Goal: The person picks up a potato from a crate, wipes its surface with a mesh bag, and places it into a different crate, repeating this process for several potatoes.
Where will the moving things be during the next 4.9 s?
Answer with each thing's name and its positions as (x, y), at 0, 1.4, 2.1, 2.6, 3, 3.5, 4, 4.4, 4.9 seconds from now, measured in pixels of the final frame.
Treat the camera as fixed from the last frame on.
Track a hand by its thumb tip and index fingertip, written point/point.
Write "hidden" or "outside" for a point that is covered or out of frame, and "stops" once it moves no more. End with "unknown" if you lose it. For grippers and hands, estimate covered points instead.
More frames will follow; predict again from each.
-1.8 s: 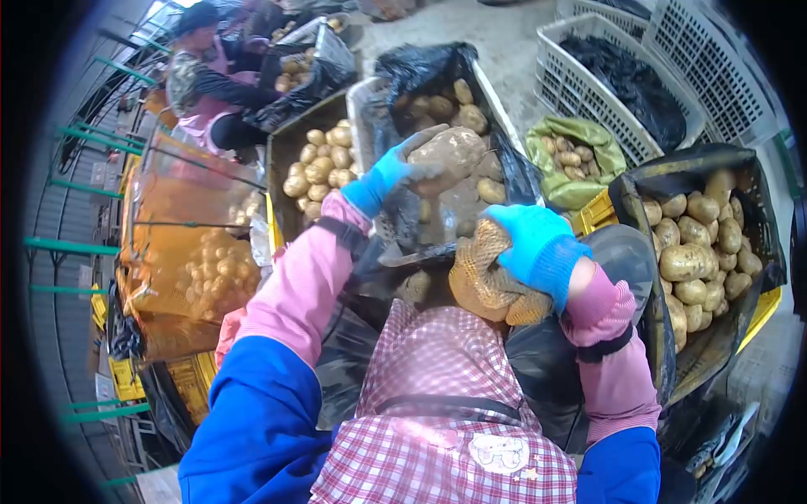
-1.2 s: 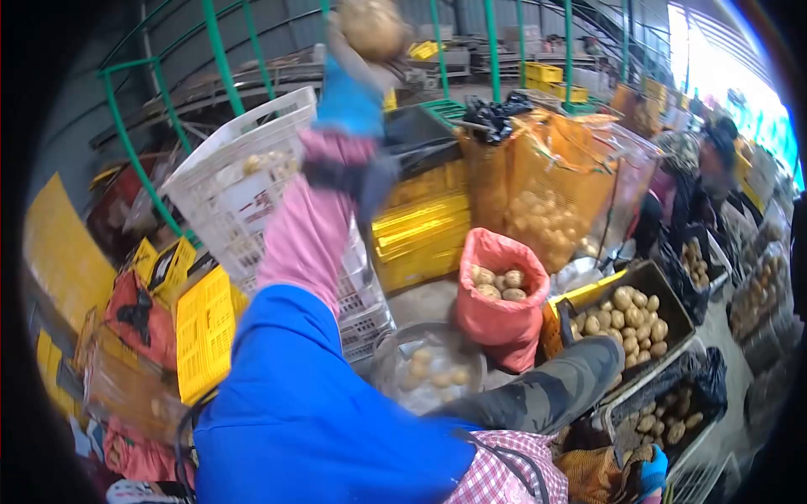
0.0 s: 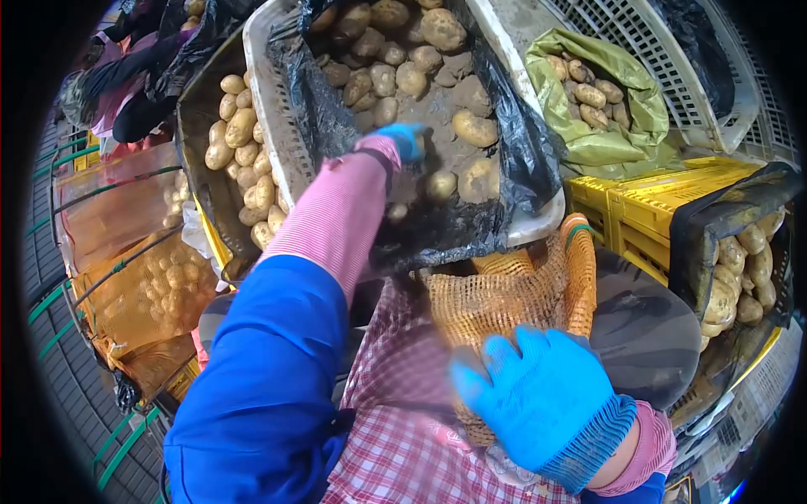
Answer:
orange mesh bag: (498, 315) (478, 369) (489, 345) (445, 433) (366, 446) (318, 428) (363, 391) (412, 403) (499, 337)
pale oval potato: hidden hidden (410, 153) (393, 374) (274, 424) (218, 452) (311, 404) hidden hidden
small round potato: (441, 185) (441, 185) (441, 185) (441, 185) (441, 185) (441, 185) (441, 185) (441, 185) (448, 169)
left hand: (419, 151)/(420, 127) (423, 168)/(423, 159) (460, 132)/(473, 133) (229, 419)/(312, 139) (320, 460)/(232, 381) (243, 470)/(194, 433) (289, 398)/(290, 391) (231, 315)/(220, 282) (446, 182)/(450, 160)
right hand: (494, 406)/(469, 376) (486, 407)/(468, 382) (483, 388)/(478, 365) (469, 430)/(420, 386) (336, 443)/(292, 408) (260, 440)/(236, 402) (339, 480)/(312, 386) (460, 432)/(427, 410) (518, 416)/(491, 369)

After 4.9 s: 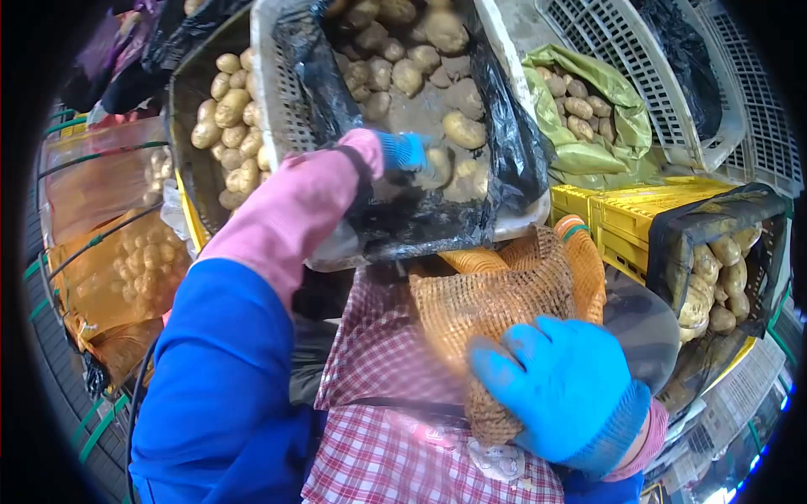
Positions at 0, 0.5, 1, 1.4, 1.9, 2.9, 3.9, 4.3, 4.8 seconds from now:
orange mesh bag: (492, 321) (442, 381) (417, 372) (485, 292) (478, 360) (441, 417) (426, 385) (373, 444) (442, 397)
large round potato: (445, 30) (445, 30) (445, 30) (454, 30) (332, 132) (374, 393) (372, 389) (353, 386) (356, 396)
right hand: (510, 401)/(485, 352) (507, 384)/(480, 345) (461, 390)/(440, 361) (476, 371)/(454, 332) (535, 325)/(542, 248) (451, 401)/(444, 370) (417, 365)/(434, 333) (372, 427)/(375, 424) (473, 371)/(459, 332)

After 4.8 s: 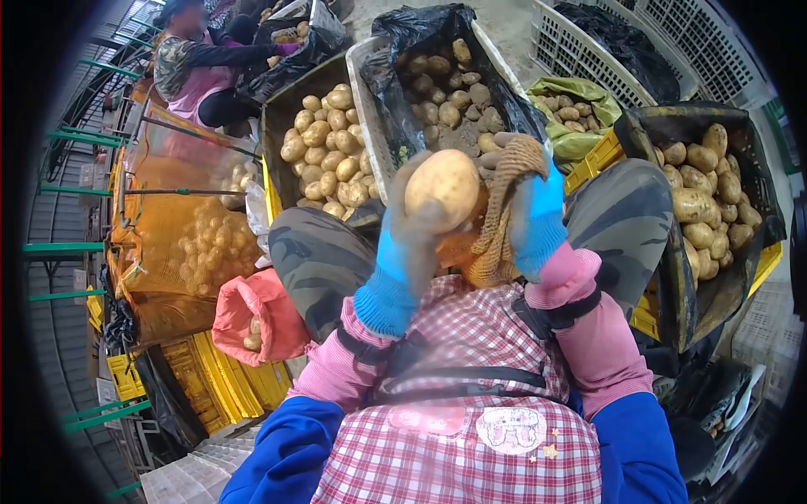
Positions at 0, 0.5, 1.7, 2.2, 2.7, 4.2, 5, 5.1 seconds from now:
orange mesh bag: (502, 214) (506, 206) (462, 205) (486, 222) (488, 238) (468, 234) (479, 192) (512, 179)
large round potato: (441, 189) (454, 204) (451, 235) (418, 212) (442, 226) (414, 202) (315, 199) hidden
left hand: (443, 203)/(433, 160) (480, 244)/(440, 163) (460, 251)/(450, 187) (429, 236)/(414, 179) (448, 255)/(430, 186) (426, 229)/(399, 165) (329, 199)/(315, 200) (311, 174)/(311, 172)
right hand: (512, 156)/(498, 136) (515, 163)/(507, 142) (460, 194)/(452, 168) (491, 170)/(472, 149) (488, 186)/(471, 163) (486, 177)/(459, 160) (575, 132)/(557, 111) (605, 121)/(584, 108)

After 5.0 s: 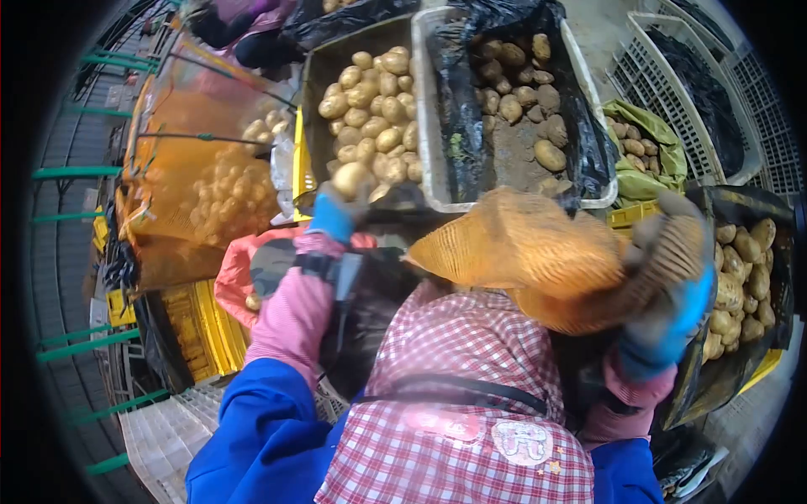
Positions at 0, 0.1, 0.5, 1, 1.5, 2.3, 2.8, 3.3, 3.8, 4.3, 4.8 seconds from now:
orange mesh bag: (555, 258) (592, 252) (585, 205) (594, 222) (533, 272) (553, 211) (570, 212) (499, 278) (455, 269) (562, 208) (558, 245)
mud-patched potato: (552, 188) (552, 188) (554, 193) (560, 128) (285, 135) hidden hidden hidden hidden hidden hidden
yellow oval potato: (550, 155) (550, 155) (550, 155) (550, 155) (550, 155) (556, 157) (552, 137) (349, 104) hidden hidden hidden
left hand: (367, 180)/(349, 174) (352, 149)/(351, 143) (551, 190)/(549, 176) (554, 160)/(563, 112) (348, 118)/(368, 96) (545, 158)/(545, 140) (557, 119)/(567, 140) (293, 102)/(345, 78) outside (547, 160)/(555, 142) (531, 101)/(564, 119)
right hand: (681, 247)/(663, 197) (709, 242)/(687, 201) (598, 257)/(586, 212) (608, 251)/(606, 198) (592, 249)/(579, 203) (547, 263)/(540, 204) (562, 260)/(556, 202) (520, 268)/(507, 229) (493, 293)/(477, 251) (545, 263)/(538, 205) (567, 267)/(568, 209)

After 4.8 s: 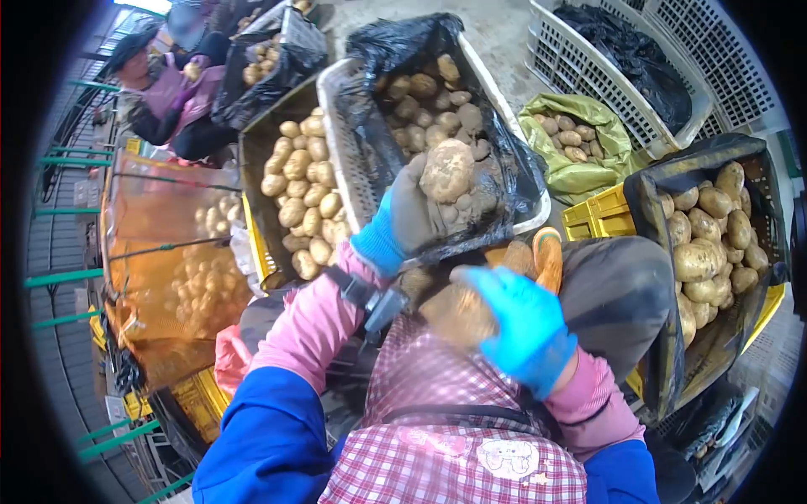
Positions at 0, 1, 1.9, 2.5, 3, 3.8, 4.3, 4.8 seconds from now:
orange mesh bag: (464, 309) (468, 327) (410, 325) (423, 365) (500, 252) (469, 337) (469, 332) (470, 287)
mud-caked speckled potato: (448, 170) (439, 348) (244, 345) hidden hidden hidden hidden hidden
small muddy potato: hidden hidden hidden hidden hidden (249, 259) (98, 304) hidden
left hand: (424, 154)/(464, 159) (402, 344)/(444, 307) (215, 364)/(228, 327) (102, 147)/(121, 116) (509, 229)/(513, 214) (227, 268)/(250, 235) (98, 295)/(96, 296) (434, 172)/(434, 157)
right hand: (481, 325)/(466, 272) (471, 286)/(456, 266) (480, 300)/(462, 267) (468, 381)/(434, 349) (524, 306)/(500, 273) (502, 307)/(479, 280) (507, 302)/(479, 272) (503, 319)/(489, 287)

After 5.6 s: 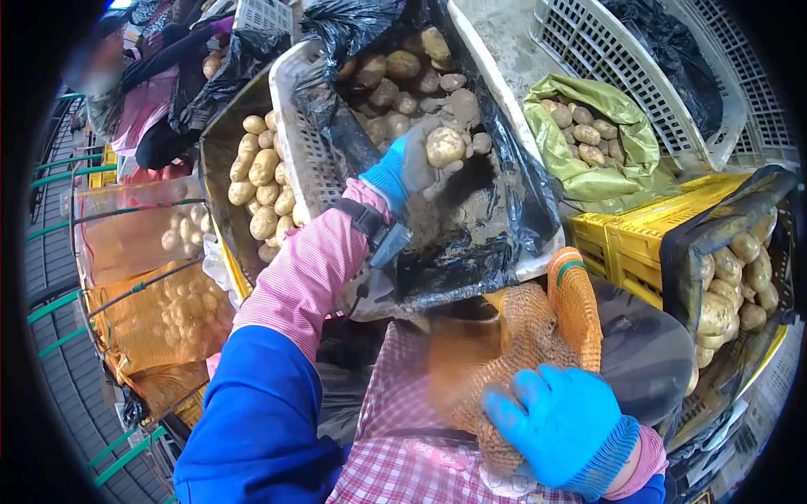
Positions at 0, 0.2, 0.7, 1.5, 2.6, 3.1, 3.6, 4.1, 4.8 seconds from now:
orange mesh bag: (498, 372) (501, 369) (499, 351) (426, 400) (390, 471) (447, 434) (394, 447) (429, 409) (490, 406)
pale oblong potato: (444, 146) (453, 175) (423, 178) (423, 178) (423, 178) (423, 178) (423, 178) (428, 168) (438, 180)
small round potato: hidden hidden (427, 159) (84, 393) hidden hidden hidden hidden hidden
round spotted potato: hidden hidden hidden hidden hidden (383, 472) (82, 397) hidden hidden
left hand: (450, 126)/(463, 129) (468, 166)/(468, 150) (483, 159)/(485, 154) (76, 401)/(72, 384) (349, 447)/(379, 403) (316, 472)/(390, 438) (80, 388)/(77, 375) (418, 187)/(416, 174) (410, 158)/(459, 160)
right hand: (517, 434)/(492, 399) (513, 436)/(489, 403) (519, 424)/(499, 386) (446, 391)/(428, 361) (388, 462)/(363, 457) (460, 416)/(434, 387) (442, 462)/(417, 421) (482, 426)/(454, 392) (527, 401)/(518, 348)

